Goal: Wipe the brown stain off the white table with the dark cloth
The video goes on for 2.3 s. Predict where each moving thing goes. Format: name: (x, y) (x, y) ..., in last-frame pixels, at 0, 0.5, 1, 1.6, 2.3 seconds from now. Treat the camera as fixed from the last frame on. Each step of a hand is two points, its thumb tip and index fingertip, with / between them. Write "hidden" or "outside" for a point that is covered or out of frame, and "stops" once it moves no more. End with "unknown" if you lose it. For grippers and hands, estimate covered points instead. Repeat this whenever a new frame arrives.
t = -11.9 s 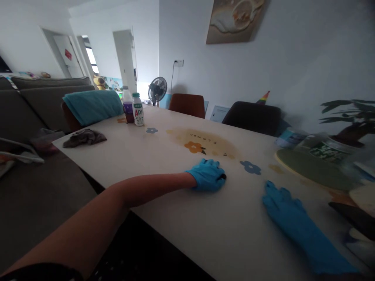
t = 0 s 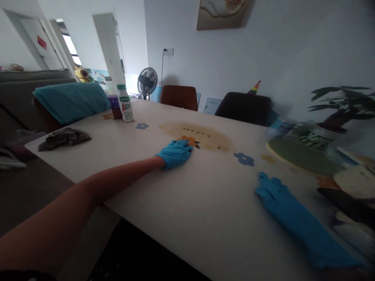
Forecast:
small black cloth: hidden hidden (181, 156) (233, 159) hidden
left hand: (189, 152)/(191, 150) (146, 128)/(147, 127) (183, 157)/(187, 155) (237, 150)/(242, 154) (249, 177)/(252, 174)
right hand: (259, 187)/(259, 176) (258, 188)/(256, 177) (257, 186)/(256, 174) (254, 185)/(253, 173) (250, 185)/(250, 172)

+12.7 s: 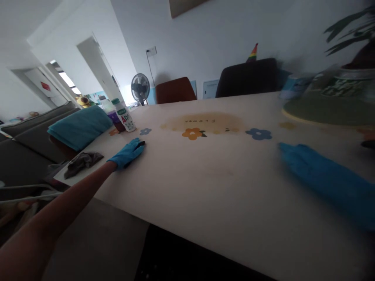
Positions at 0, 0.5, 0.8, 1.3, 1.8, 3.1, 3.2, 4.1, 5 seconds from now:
small black cloth: (141, 144) (193, 175) (252, 171) (244, 161) (239, 162) (266, 155) (267, 155) (193, 158) (231, 154)
left hand: (142, 147)/(140, 141) (203, 191)/(202, 163) (261, 183)/(253, 164) (188, 128)/(196, 124) (146, 129)/(150, 133) (148, 133)/(153, 136) (147, 131)/(152, 135) (141, 128)/(147, 131) (139, 131)/(145, 132)

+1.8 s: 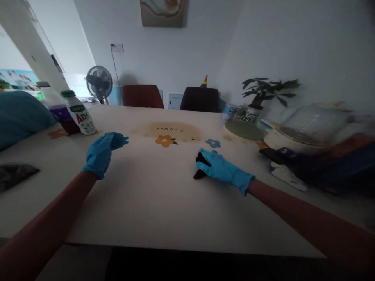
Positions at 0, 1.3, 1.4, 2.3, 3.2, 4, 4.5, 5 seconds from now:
small black cloth: (201, 165) (217, 158) (217, 158) (164, 163) (195, 159) (165, 174) (116, 149) (106, 145)
left hand: (116, 133)/(120, 137) (118, 137)/(123, 141) (117, 135)/(122, 140) (108, 130)/(116, 135) (104, 134)/(111, 136) (89, 128)/(95, 128) (83, 131)/(88, 130) unknown
right hand: (195, 165)/(197, 152) (210, 154)/(204, 144) (212, 152)/(207, 143) (159, 159)/(159, 149) (191, 154)/(187, 146) (157, 172)/(159, 156) (113, 154)/(118, 146) (102, 141)/(106, 139)

